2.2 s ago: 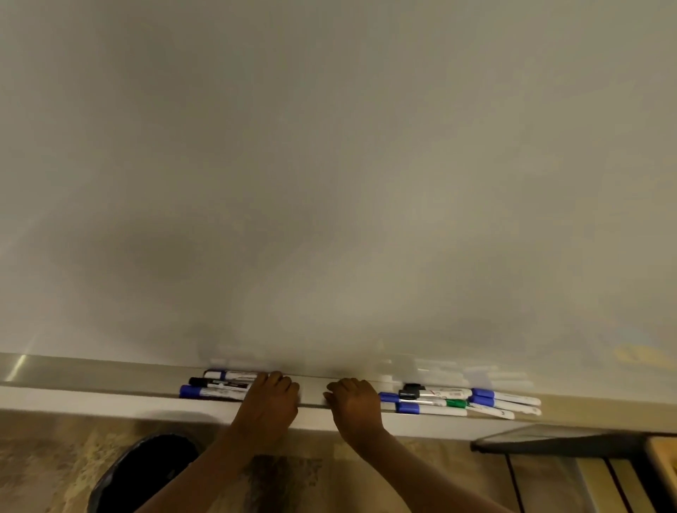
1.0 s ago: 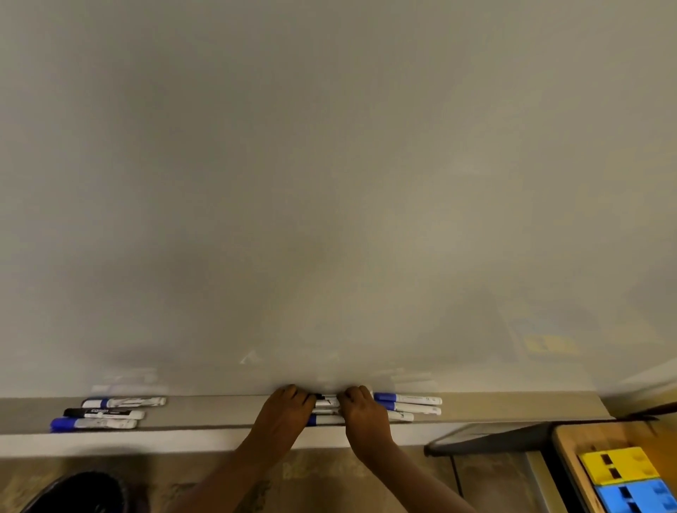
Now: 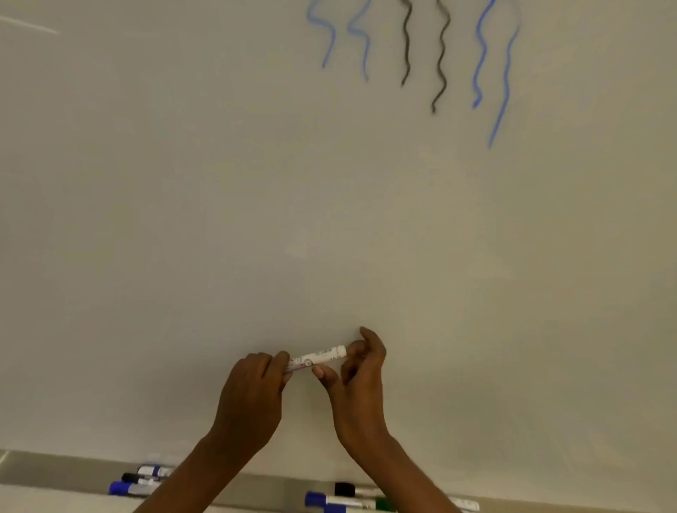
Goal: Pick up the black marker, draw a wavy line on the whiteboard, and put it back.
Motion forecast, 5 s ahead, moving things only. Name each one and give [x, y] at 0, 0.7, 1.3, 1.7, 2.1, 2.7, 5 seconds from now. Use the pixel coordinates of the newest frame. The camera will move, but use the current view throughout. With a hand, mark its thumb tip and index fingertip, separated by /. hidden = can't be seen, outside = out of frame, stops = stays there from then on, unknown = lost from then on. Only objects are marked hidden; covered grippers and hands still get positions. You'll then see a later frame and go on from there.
black-capped whiteboard marker: [307, 361] [323, 211] [351, 190] [347, 186] [346, 202] [345, 253] [382, 253]
left hand: [291, 366]/[287, 354] [286, 207]/[285, 189] [275, 122]/[275, 86] [256, 102]/[271, 72] [248, 103]/[264, 69] [253, 108]/[269, 85] [233, 117]/[260, 98]
right hand: [315, 366]/[348, 328] [290, 176]/[274, 190] [327, 125]/[340, 136] [328, 124]/[339, 137] [328, 142]/[329, 146] [334, 197]/[338, 212] [374, 178]/[365, 205]

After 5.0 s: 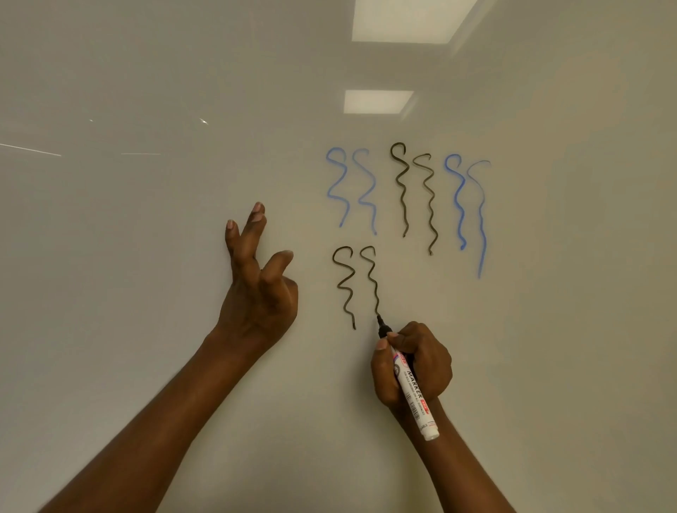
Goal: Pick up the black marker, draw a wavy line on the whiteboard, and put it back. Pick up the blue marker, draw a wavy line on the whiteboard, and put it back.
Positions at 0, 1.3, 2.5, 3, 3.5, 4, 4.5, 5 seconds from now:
black-capped whiteboard marker: [408, 382] [297, 487] outside outside outside stops
left hand: [265, 265]/[291, 252] [262, 461]/[252, 433] outside outside outside outside outside outside
right hand: [390, 310]/[385, 334] [251, 503]/[250, 490] outside outside outside outside outside outside

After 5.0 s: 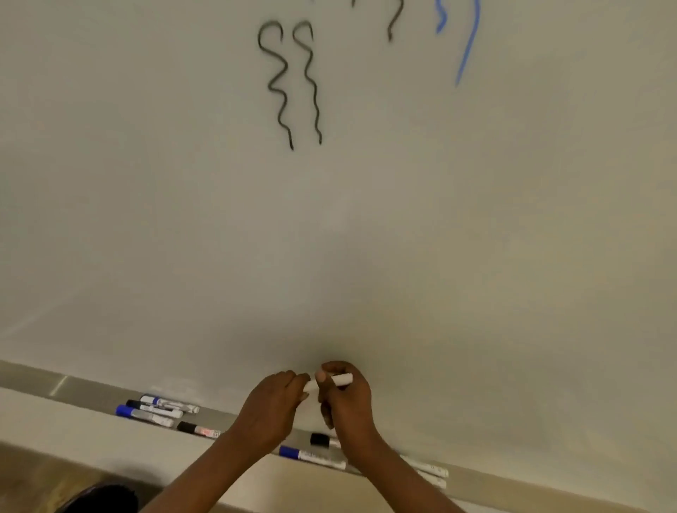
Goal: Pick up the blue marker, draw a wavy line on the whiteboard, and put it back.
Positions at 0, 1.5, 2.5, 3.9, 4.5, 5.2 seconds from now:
blue-capped marker with plain white barrel: [320, 383] [368, 137] [380, 187] [320, 157] [281, 210] [191, 278]
left hand: [304, 381]/[309, 384] [212, 22]/outside [209, 9]/outside [231, 100]/[225, 87] [217, 170]/[214, 158] [137, 285]/[135, 281]
right hand: [316, 373]/[320, 375] [352, 60]/[364, 84] [364, 121]/[368, 144] [273, 120]/[283, 140] [232, 185]/[240, 188] [135, 282]/[137, 268]

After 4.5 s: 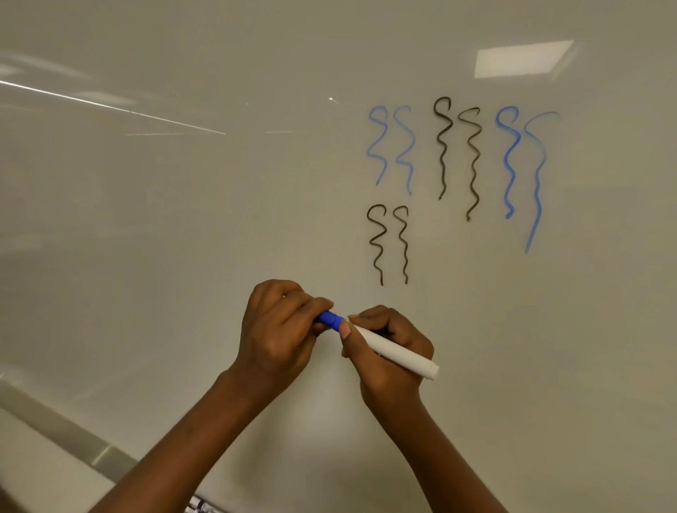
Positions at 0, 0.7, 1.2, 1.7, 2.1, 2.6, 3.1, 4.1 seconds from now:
blue-capped marker with plain white barrel: [379, 345] [292, 393] [150, 435] [57, 511] outside outside hidden hidden
left hand: [329, 306]/[326, 294] [249, 392]/[243, 385] [105, 452]/[107, 442] outside outside outside outside/[169, 509] outside
right hand: [345, 323]/[349, 325] [255, 392]/[257, 378] [112, 450]/[118, 436] outside/[73, 503] outside outside outside/[191, 506] outside

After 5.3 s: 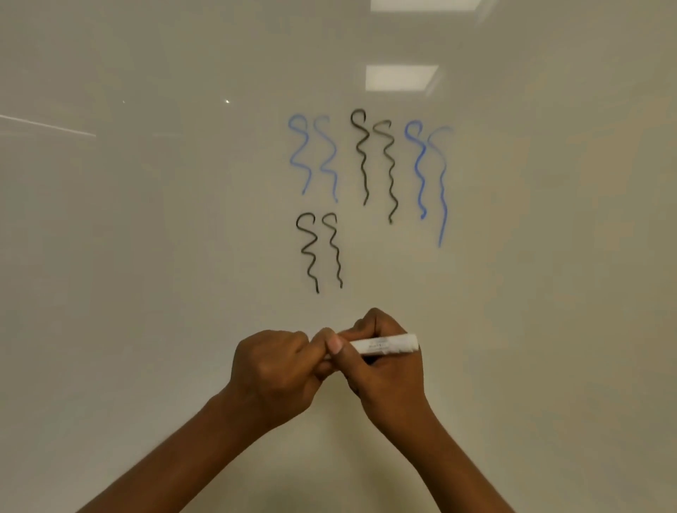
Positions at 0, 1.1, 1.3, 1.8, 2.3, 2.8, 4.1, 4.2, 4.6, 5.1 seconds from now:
blue-capped marker with printed label: [365, 347] [382, 273] [384, 284] [387, 319] [413, 300] [406, 298] [413, 349] [392, 357] [328, 382] [265, 397]
left hand: [336, 347]/[325, 340] [241, 200]/[264, 174] [241, 200]/[264, 177] [245, 200]/[268, 185] [244, 201]/[266, 187] [244, 203]/[265, 190] [253, 256]/[273, 244] [260, 278]/[277, 264] [284, 325]/[274, 320] [243, 361]/[232, 351]
right hand: [328, 337]/[346, 352] [365, 229]/[368, 239] [365, 235]/[367, 246] [374, 272]/[375, 284] [399, 254]/[398, 270] [397, 252]/[396, 270] [392, 307]/[397, 326] [363, 318]/[370, 333] [285, 351]/[297, 360] [224, 385]/[231, 391]

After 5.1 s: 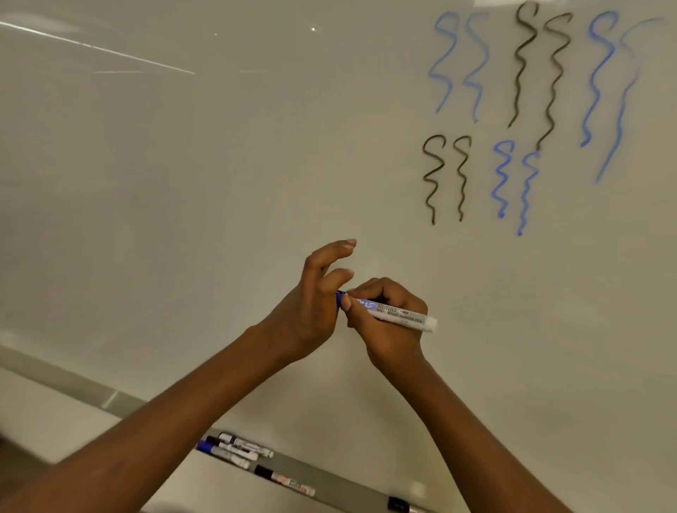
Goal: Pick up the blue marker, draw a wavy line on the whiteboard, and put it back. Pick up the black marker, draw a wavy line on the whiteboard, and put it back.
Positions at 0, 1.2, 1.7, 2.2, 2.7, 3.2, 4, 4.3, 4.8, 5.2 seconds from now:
blue-capped marker with printed label: [385, 312] [287, 445] [289, 467] [306, 478] [306, 478] [306, 478] [306, 478] [306, 478] [306, 478] hidden
black-capped whiteboard marker: [406, 507] [406, 507] [406, 507] [406, 507] [406, 507] [419, 512] [410, 506] [414, 477] [474, 391] [517, 313]
left hand: [360, 279]/[353, 267] [248, 488]/[270, 437] [255, 487]/[272, 458] outside/[313, 490] outside/[384, 511] outside outside/[380, 499] [398, 473]/[394, 461] [433, 374]/[431, 382] [472, 314]/[471, 277]
right hand: [345, 296]/[349, 303] [298, 454]/[296, 447] [297, 470]/[305, 464] outside/[341, 501] outside outside outside [410, 478]/[415, 471] [436, 367]/[439, 365] [490, 277]/[477, 305]

